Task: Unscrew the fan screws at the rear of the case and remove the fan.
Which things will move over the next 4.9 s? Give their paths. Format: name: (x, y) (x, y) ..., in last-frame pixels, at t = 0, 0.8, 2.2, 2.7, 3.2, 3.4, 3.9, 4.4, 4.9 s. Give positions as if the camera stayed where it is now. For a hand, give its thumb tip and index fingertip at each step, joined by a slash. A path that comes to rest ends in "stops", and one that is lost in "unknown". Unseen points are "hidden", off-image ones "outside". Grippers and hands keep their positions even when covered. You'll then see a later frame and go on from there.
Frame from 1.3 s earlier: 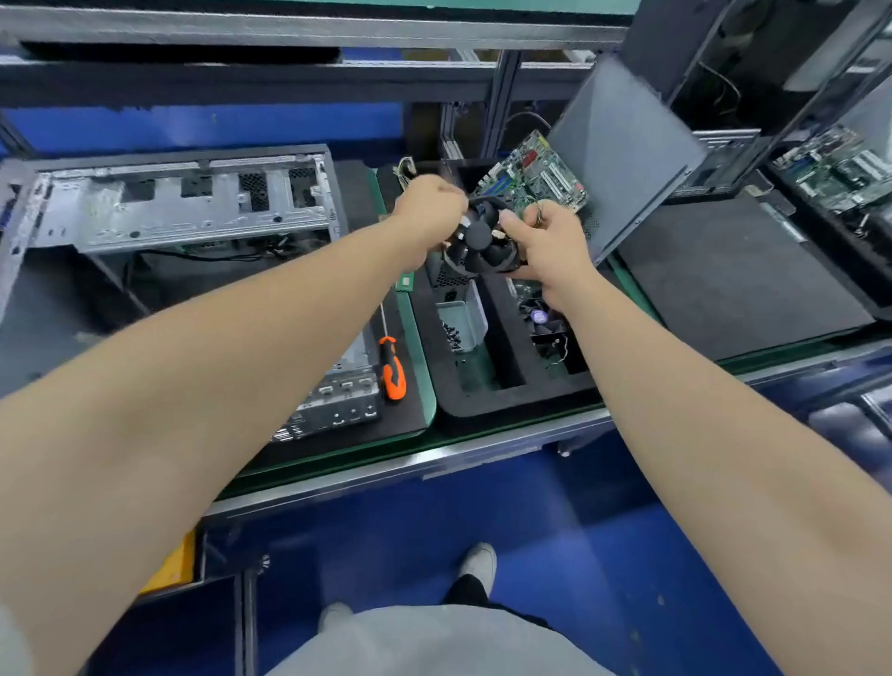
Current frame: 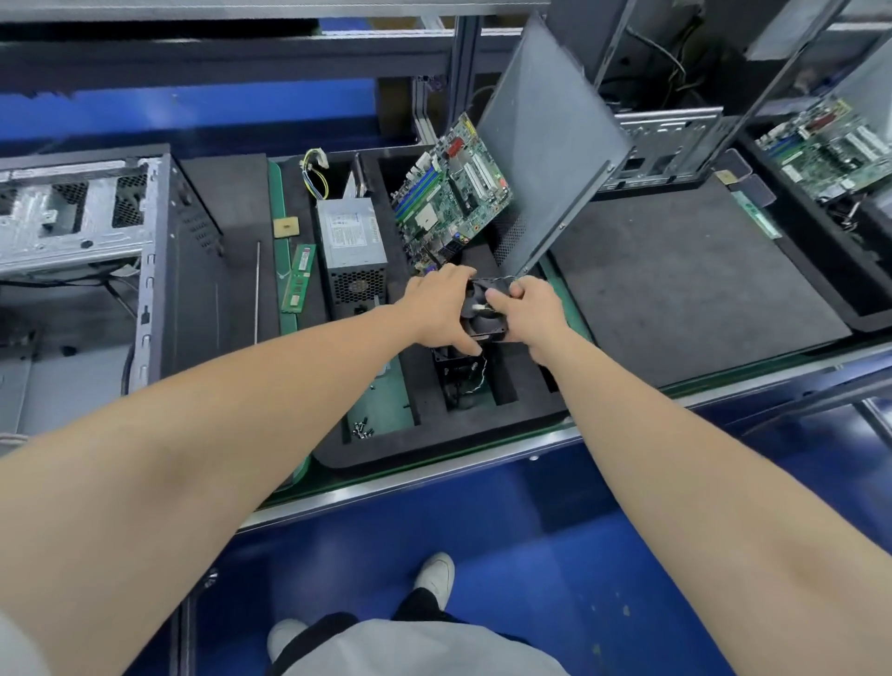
black case fan: (484, 309) (495, 286) (442, 287) (453, 285) (453, 285) (453, 285) (453, 285) (453, 285) hidden
long screwdriver with orange handle: (256, 318) (256, 318) (256, 318) (256, 318) (245, 319) (245, 315) (306, 308) (152, 314) outside
left hand: (481, 353)/(469, 269) (452, 267)/(485, 239) (391, 273)/(420, 253) (301, 267)/(285, 253) (286, 333)/(254, 339) (284, 339)/(255, 341) (262, 333)/(306, 314) (83, 339)/(82, 329) outside
right hand: (490, 294)/(518, 298) (514, 262)/(549, 266) (463, 265)/(485, 259) (371, 263)/(361, 258) (220, 378)/(240, 358) (247, 358)/(234, 359) (289, 348)/(272, 348) (139, 335)/(120, 356) outside

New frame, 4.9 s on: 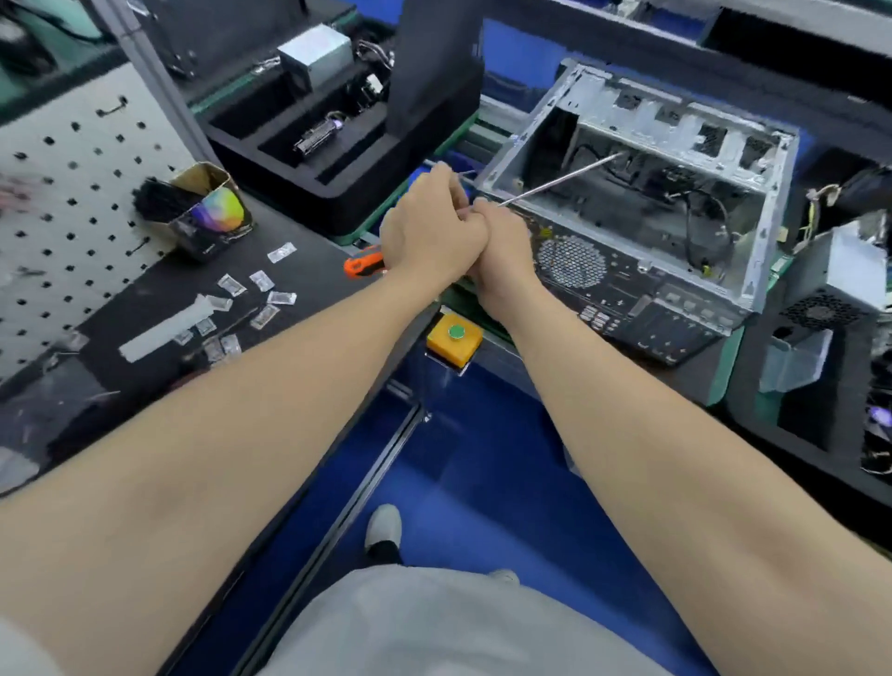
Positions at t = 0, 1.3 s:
long screwdriver with orange handle: (491, 208) (297, 353)
left hand: (468, 210)/(458, 207) (369, 333)/(375, 329)
right hand: (462, 230)/(461, 230) (405, 324)/(401, 331)

